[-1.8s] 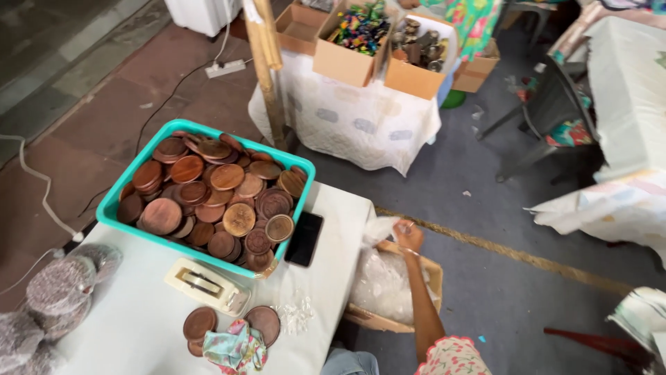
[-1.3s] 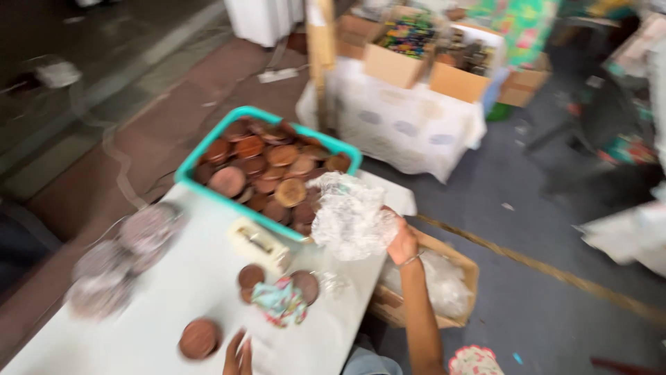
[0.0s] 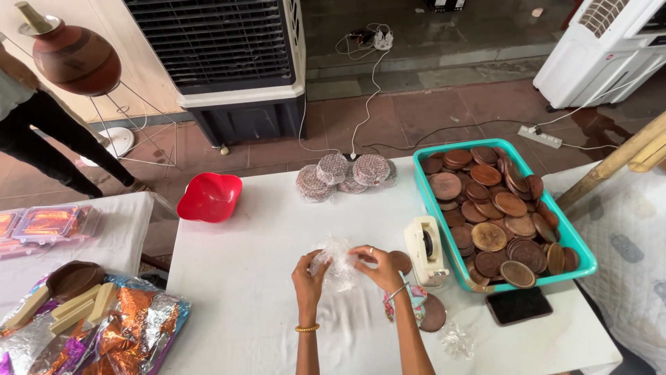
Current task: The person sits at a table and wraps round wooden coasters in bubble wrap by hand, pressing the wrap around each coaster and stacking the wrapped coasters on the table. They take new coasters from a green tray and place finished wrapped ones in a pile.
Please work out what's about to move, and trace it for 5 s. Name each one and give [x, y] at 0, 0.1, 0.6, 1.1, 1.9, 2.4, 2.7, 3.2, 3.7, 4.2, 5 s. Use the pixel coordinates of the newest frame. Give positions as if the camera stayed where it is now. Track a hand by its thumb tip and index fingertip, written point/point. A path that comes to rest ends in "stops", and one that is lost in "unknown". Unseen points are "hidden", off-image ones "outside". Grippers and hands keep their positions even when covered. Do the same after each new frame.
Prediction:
clear bubble wrap sheet: [337, 262] [338, 263] [325, 271] [302, 291] [329, 331] [332, 328] [343, 329] [351, 332] [354, 333] [355, 327] [356, 320]
left hand: [329, 258]/[322, 251] [323, 258]/[315, 254] [281, 270]/[282, 274] [231, 284]/[239, 289] [303, 280]/[288, 274] [279, 282]/[273, 292] [294, 303]/[279, 297] [344, 294]/[338, 284] [330, 281]/[333, 279] [336, 274]/[337, 281] [338, 268]/[337, 267]
right hand: [352, 267]/[348, 250] [358, 260]/[357, 254] [355, 256]/[357, 253] [356, 250]/[365, 241] [313, 308]/[318, 288] [347, 284]/[350, 281] [342, 280]/[338, 275] [345, 280]/[346, 276] [346, 286]/[347, 260] [343, 282]/[339, 274] [352, 263]/[351, 259]

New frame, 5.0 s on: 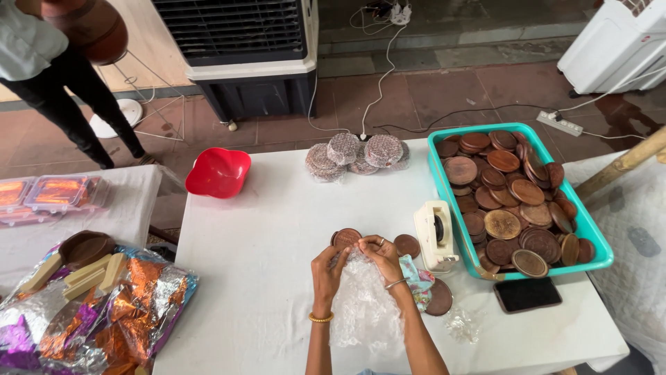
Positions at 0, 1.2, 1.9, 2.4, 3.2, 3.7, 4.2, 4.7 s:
clear bubble wrap sheet: [364, 300] [422, 313] [381, 309] [385, 316] [348, 305] [349, 286] [351, 294] [359, 296]
left hand: [349, 249]/[347, 247] [400, 269]/[399, 265] [361, 256]/[358, 251] [362, 260]/[358, 256] [337, 258]/[332, 257] [320, 243]/[323, 249] [318, 259]/[316, 255] [349, 264]/[348, 256]
right hand: [362, 244]/[361, 241] [443, 250]/[442, 247] [460, 321]/[463, 324] [470, 286]/[475, 285] [339, 251]/[341, 250] [359, 231]/[359, 241] [362, 253]/[361, 247] [361, 262]/[360, 251]

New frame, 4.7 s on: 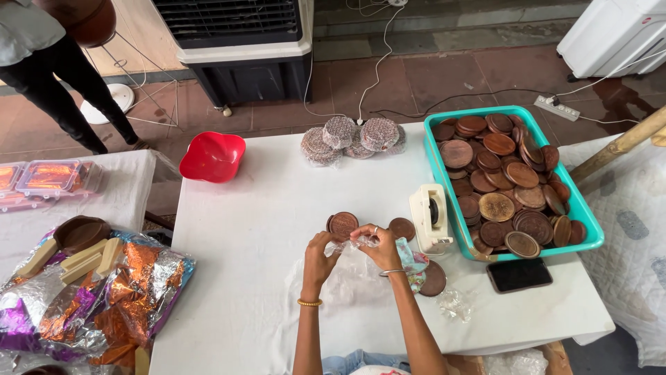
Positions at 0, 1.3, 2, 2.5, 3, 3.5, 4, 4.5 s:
left hand: [342, 248]/[341, 239] [336, 242]/[335, 235] [341, 240]/[342, 241] [339, 239]/[343, 239] [325, 240]/[330, 239] [323, 230]/[326, 233] [340, 240]/[336, 236] [330, 243]/[328, 241]
right hand: [354, 246]/[354, 235] [338, 253]/[341, 241] [357, 230]/[350, 230] [351, 238]/[350, 235] [348, 240]/[348, 220] [348, 238]/[349, 237] [350, 238]/[352, 235] [343, 251]/[352, 241]

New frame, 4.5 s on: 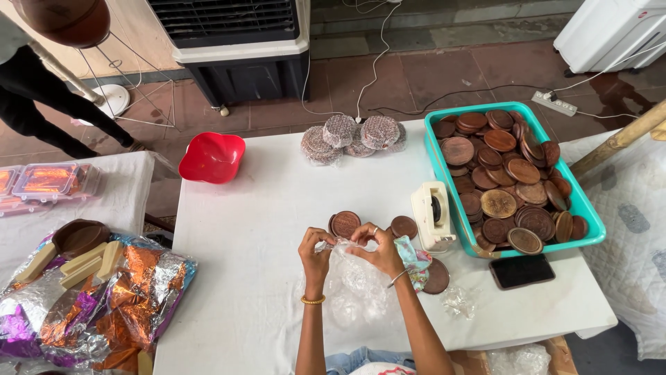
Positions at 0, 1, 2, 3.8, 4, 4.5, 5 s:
clear bubble wrap sheet: [356, 286] [361, 297] [368, 291] [307, 301] [310, 297] [326, 289] [332, 293]
left hand: [333, 242]/[330, 241] [351, 242]/[344, 238] [348, 246]/[342, 240] [293, 248]/[289, 246] [297, 234]/[289, 236] [303, 241]/[293, 238] [306, 255]/[293, 249]
right hand: [347, 250]/[355, 240] [352, 239]/[353, 236] [362, 232]/[356, 230] [462, 290]/[482, 280] [424, 256]/[426, 248] [304, 262]/[301, 231] [315, 255]/[317, 248]

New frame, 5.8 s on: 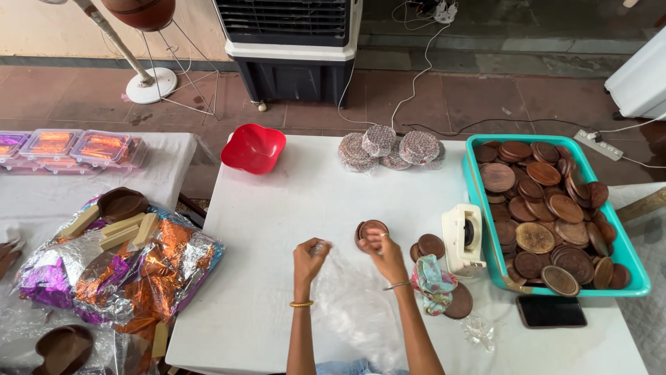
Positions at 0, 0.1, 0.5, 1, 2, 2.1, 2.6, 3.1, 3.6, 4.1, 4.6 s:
clear bubble wrap sheet: [354, 307] [356, 308] [356, 304] [360, 297] [346, 283] [344, 277] [346, 283] [354, 300] [362, 268] stops
left hand: [326, 244]/[326, 245] [335, 242]/[331, 247] [341, 251]/[335, 251] [325, 257]/[331, 253] [308, 235]/[305, 241] [306, 237]/[303, 241] [312, 233]/[308, 240] [348, 259]/[340, 260] [336, 239]/[334, 254] [327, 238]/[339, 250] [316, 234]/[346, 244]
right hand: [362, 240]/[371, 237] [345, 250]/[353, 232] [352, 249]/[351, 244] [372, 236]/[368, 239] [374, 256]/[373, 249] [375, 251]/[373, 248] [399, 244]/[395, 240] [371, 245]/[369, 244] [390, 232]/[383, 238] [405, 228]/[397, 237] [403, 235]/[404, 238]

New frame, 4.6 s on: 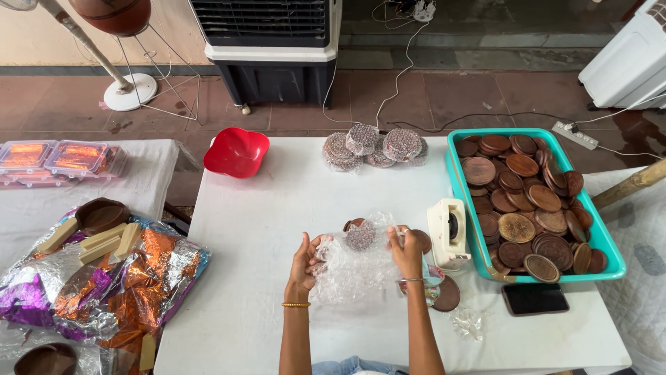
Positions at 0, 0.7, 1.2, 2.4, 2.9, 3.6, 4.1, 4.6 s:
clear bubble wrap sheet: [354, 266] [345, 285] [360, 287] [360, 301] [362, 299] [358, 290] [364, 289] [366, 287]
left hand: [304, 231]/[333, 240] [331, 245]/[337, 243] [341, 260]/[338, 260] [325, 257]/[325, 259] [329, 267]/[323, 259] [336, 257]/[324, 260] [341, 249]/[341, 235] [352, 245]/[353, 250]
right hand: [389, 228]/[390, 231] [349, 245]/[355, 249] [360, 247]/[369, 224] [388, 233]/[386, 232] [391, 230]/[388, 233] [394, 225]/[395, 230] [379, 228]/[381, 234] [374, 231]/[380, 232]

